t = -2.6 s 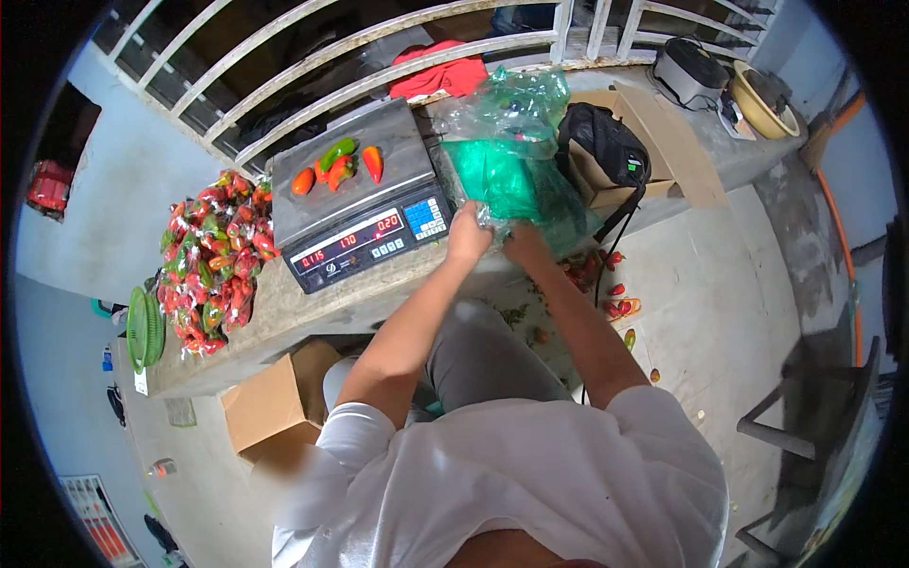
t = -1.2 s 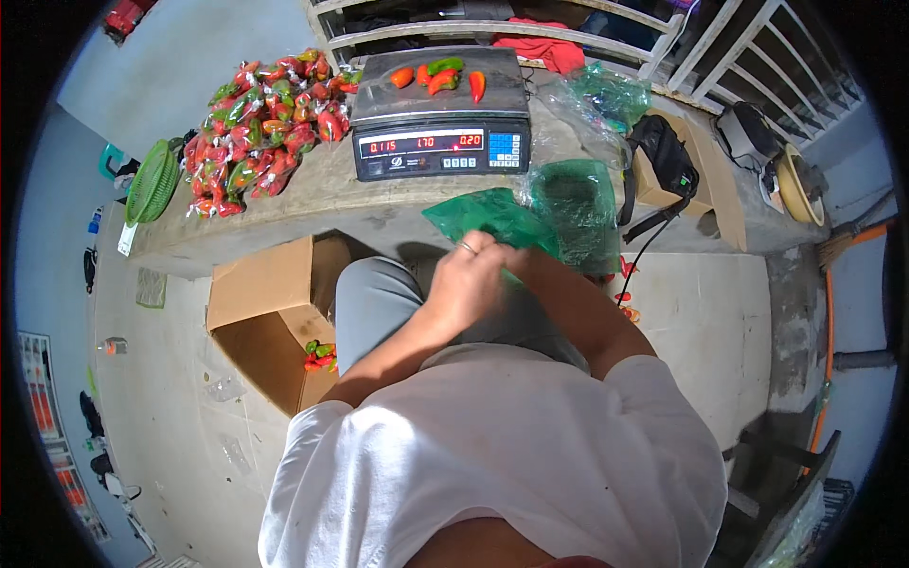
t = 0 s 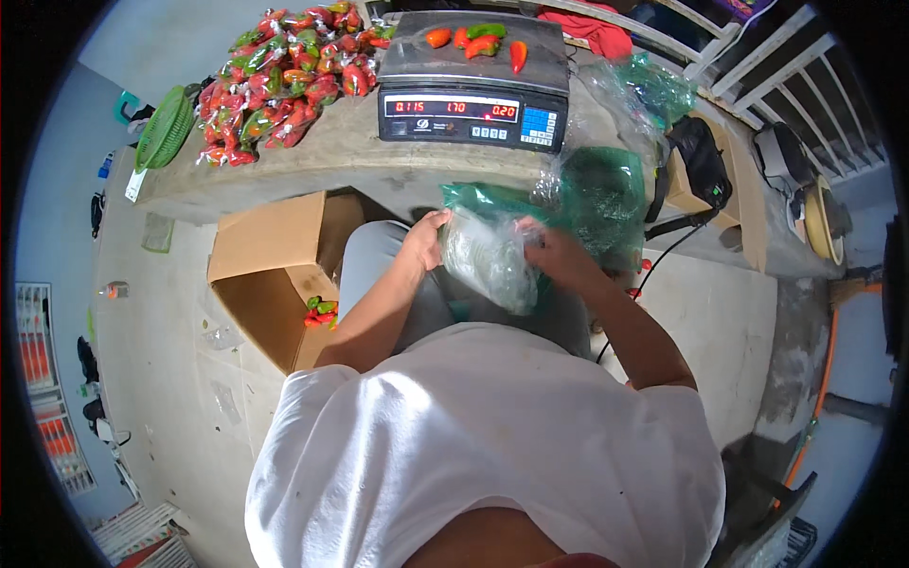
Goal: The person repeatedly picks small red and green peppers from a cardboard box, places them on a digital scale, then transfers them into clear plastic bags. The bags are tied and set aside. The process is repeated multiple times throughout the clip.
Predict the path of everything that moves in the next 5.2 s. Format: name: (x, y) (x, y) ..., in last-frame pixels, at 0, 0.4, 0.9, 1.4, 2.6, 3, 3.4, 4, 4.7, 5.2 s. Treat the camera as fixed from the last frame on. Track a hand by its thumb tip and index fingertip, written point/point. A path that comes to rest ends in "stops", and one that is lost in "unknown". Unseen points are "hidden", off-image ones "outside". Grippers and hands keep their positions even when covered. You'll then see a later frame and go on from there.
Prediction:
green pack of plastic bags: (494, 234) (508, 230) (519, 211) (630, 99) (618, 97) stops
clear plastic bag: hidden (516, 235) (606, 241) (632, 191) (458, 153) (502, 172) (489, 176) (479, 194) (428, 201) (414, 199)
left hand: (451, 210)/(463, 217) (505, 261)/(487, 211) (479, 199)/(480, 182) (625, 152)/(603, 115) (423, 194)/(437, 192) (413, 192)/(425, 183) (423, 190)/(429, 187) (392, 193)/(416, 193) (329, 211)/(336, 212) (303, 222)/(313, 219)
right hand: (525, 249)/(520, 226) (528, 243)/(524, 236) (644, 200)/(637, 182) (678, 205)/(679, 185) (500, 170)/(496, 164) (559, 171)/(551, 171) (552, 169)/(545, 174) (567, 182)/(571, 173) (547, 170)/(535, 162) (525, 174)/(515, 175)

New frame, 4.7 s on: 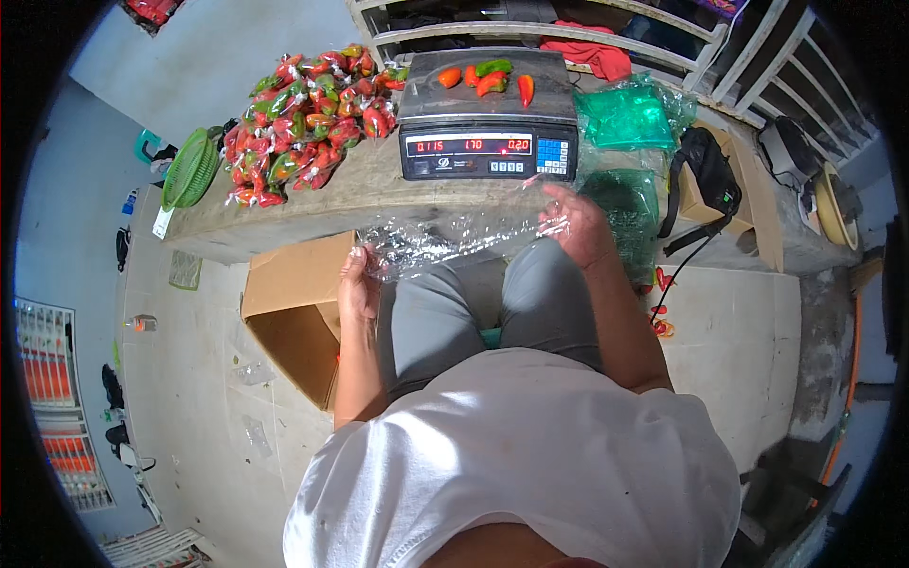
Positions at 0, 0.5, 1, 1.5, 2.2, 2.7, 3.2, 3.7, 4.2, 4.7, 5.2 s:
clear plastic bag: (454, 236) (440, 235) (448, 231) (479, 234) (489, 235) (418, 258) (425, 253) (468, 256) (472, 240) (477, 265) (480, 264)
left hand: (361, 249)/(367, 250) (336, 260)/(345, 257) (349, 257)/(355, 260) (415, 243)/(417, 253) (430, 249)/(438, 253) (392, 253)/(396, 261) (397, 237)/(402, 244) (447, 248)/(446, 245) (452, 270)/(454, 269) (460, 277)/(461, 267) (451, 263)/(455, 247)
right hand: (564, 197)/(552, 192) (543, 204)/(534, 206) (561, 196)/(554, 199) (439, 260)/(444, 246) (449, 256)/(453, 244) (429, 247)/(428, 245) (439, 252)/(437, 242) (483, 263)/(469, 245) (489, 244)/(479, 241) (512, 239)/(502, 230) (501, 243)/(491, 250)

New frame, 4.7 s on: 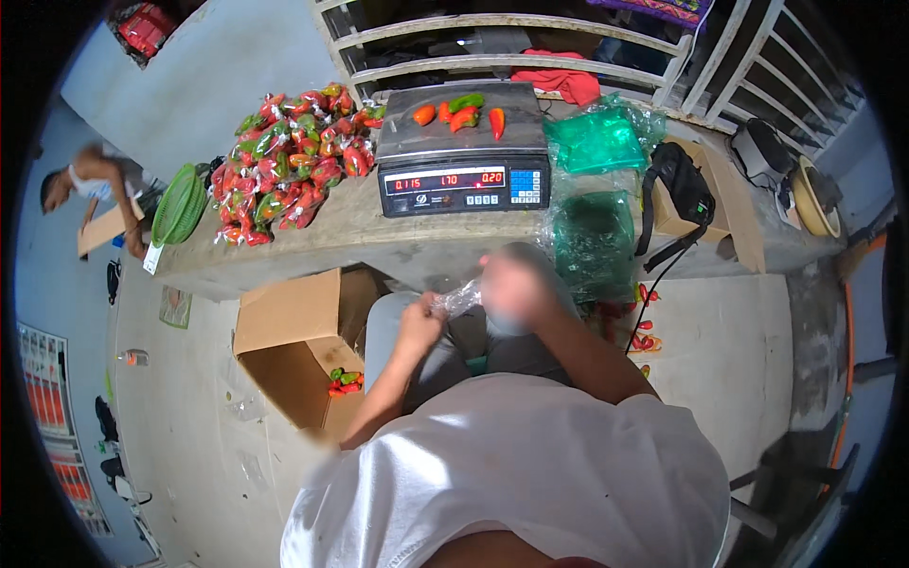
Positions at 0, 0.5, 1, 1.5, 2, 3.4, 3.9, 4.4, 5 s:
clear plastic bag: (459, 297) (461, 296) (461, 274) (457, 271) (458, 274) (443, 260) (438, 221) (441, 219) (401, 191)
pair of green and red peppers: (464, 111) (464, 111) (464, 111) (464, 111) (464, 111) (461, 113) (422, 168) (441, 225) (395, 205)
left hand: (444, 309)/(443, 300) (434, 296)/(436, 281) (441, 285)/(437, 270) (441, 273)/(441, 262) (428, 265)/(440, 263) (427, 269)/(421, 253) (420, 233)/(410, 211) (426, 225)/(416, 193) (377, 197)/(368, 166)
right hand: (490, 270)/(480, 262) (479, 274)/(471, 282) (482, 259)/(469, 246) (480, 244)/(468, 239) (475, 249)/(466, 245) (469, 137)/(458, 86) (438, 187)/(411, 155) (446, 225)/(447, 217) (448, 103)/(461, 97)

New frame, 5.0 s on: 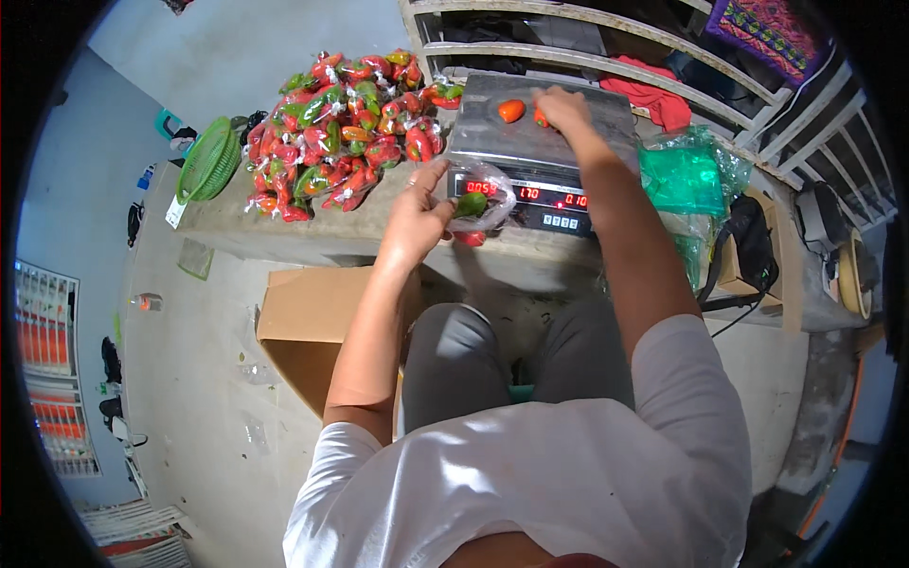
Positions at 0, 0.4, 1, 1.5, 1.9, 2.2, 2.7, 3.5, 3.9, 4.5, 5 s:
clear plastic bag: (479, 202) (462, 197) (504, 219) (526, 166) (538, 157) (529, 177) (558, 185) (557, 179) (575, 236) (554, 329) (539, 380)
pair of green and red peppers: (472, 219) (447, 221) (498, 253) (493, 227) (489, 208) (493, 232) (528, 254) (522, 196) (551, 283) (509, 403) (491, 485)
handful of three orange-red peppers: (538, 115) (497, 115) (511, 190) (542, 200) (561, 202) (535, 229) (583, 256) (554, 244) (572, 308) (545, 403) (545, 456)
left hand: (450, 204)/(443, 162) (441, 191)/(438, 156) (487, 197)/(508, 145) (464, 130)/(481, 80) (517, 81)/(546, 44) (465, 96)/(502, 73) (535, 22)/(561, 9) (520, 195)/(516, 181) (535, 255)/(499, 218) (543, 287)/(557, 281) (471, 367)/(443, 344)
right hand: (536, 99)/(548, 94) (489, 113)/(489, 106) (501, 182)/(494, 170) (560, 156)/(549, 143) (621, 102)/(613, 89) (599, 110)/(586, 107) (599, 76)/(613, 26) (599, 63)/(592, 57) (566, 128)/(594, 140) (659, 267)/(650, 255) (632, 344)/(623, 341)

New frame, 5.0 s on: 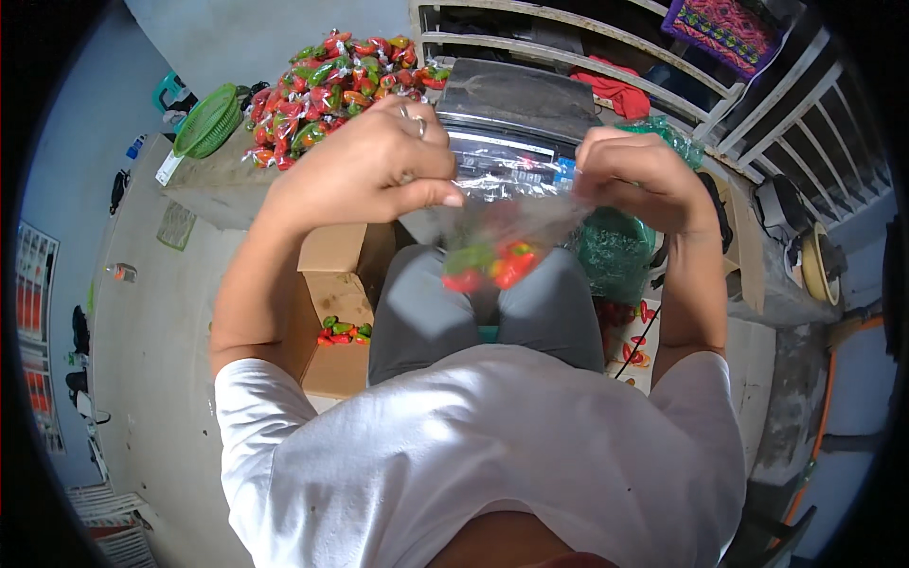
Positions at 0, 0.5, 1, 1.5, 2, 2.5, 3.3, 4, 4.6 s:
clear plastic bag: (504, 220) (507, 180) (460, 121) (482, 131) (488, 131) (504, 123) (511, 188) (534, 192) (532, 246)
pair of green and red peppers: (466, 270) (480, 240) (431, 185) (488, 196) (460, 189) (481, 146) (490, 224) (492, 252) (496, 312)
handful of three orange-red peppers: (514, 263) (523, 235) (473, 164) (489, 152) (499, 192) (506, 174) (520, 232) (533, 283) (549, 329)
left hand: (448, 202)/(427, 184) (441, 99)/(444, 95) (394, 180)/(395, 142) (460, 181)/(483, 169) (422, 190)/(456, 192) (499, 184)/(500, 166) (503, 261)/(471, 231) (517, 288)/(582, 211) (558, 320)/(610, 270)
right hand: (579, 197)/(570, 190) (590, 116)/(578, 121) (475, 24)/(482, 42) (490, 27)/(494, 33) (511, 29)/(501, 46) (528, 23)/(512, 40) (499, 107)/(508, 113) (508, 14)/(508, 48) (435, 39)/(440, 54)

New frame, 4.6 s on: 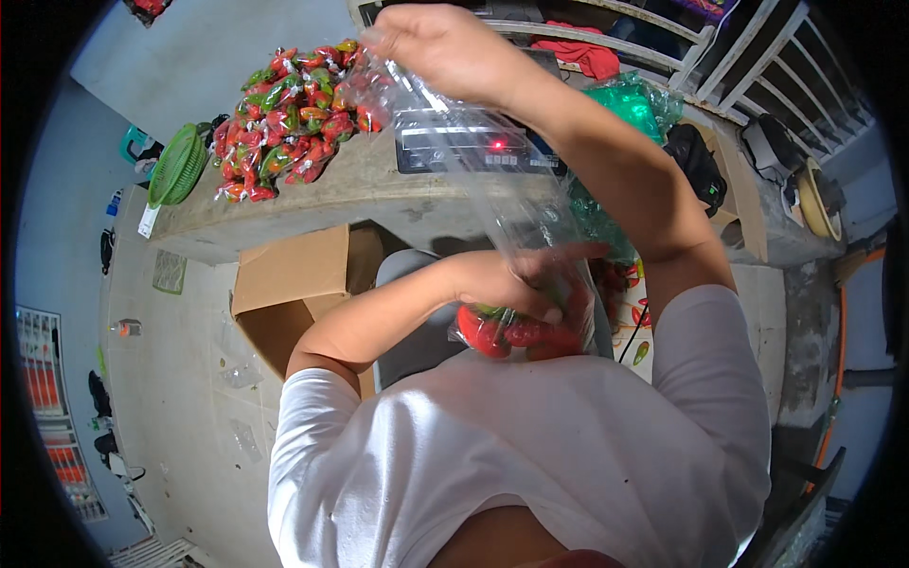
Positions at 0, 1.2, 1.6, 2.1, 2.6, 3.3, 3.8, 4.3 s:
clear plastic bag: (511, 248) (509, 277) (465, 210) (492, 247) (456, 196) (475, 212) (453, 201) (460, 220)
pair of green and red peppers: (484, 325) (509, 278) (467, 234) (499, 289) (467, 224) (474, 221) (449, 194) (484, 250)
handful of three orange-red peppers: (543, 334) hidden (488, 196) (487, 206) (486, 213) (502, 204) (470, 226) hidden
left hand: (553, 318)/(602, 255) (540, 233)/(544, 190) (468, 172)/(478, 165) (506, 252)/(495, 233) (455, 192)/(455, 207) (450, 193)/(451, 213) (428, 188)/(444, 205) (458, 200)/(461, 207)
right hand: (366, 44)/(376, 57) (352, 196)/(354, 160) (501, 173)/(512, 105) (477, 88)/(456, 83) (514, 84)/(512, 49) (499, 222)/(466, 208) (496, 246)/(465, 223) (514, 218)/(476, 261)

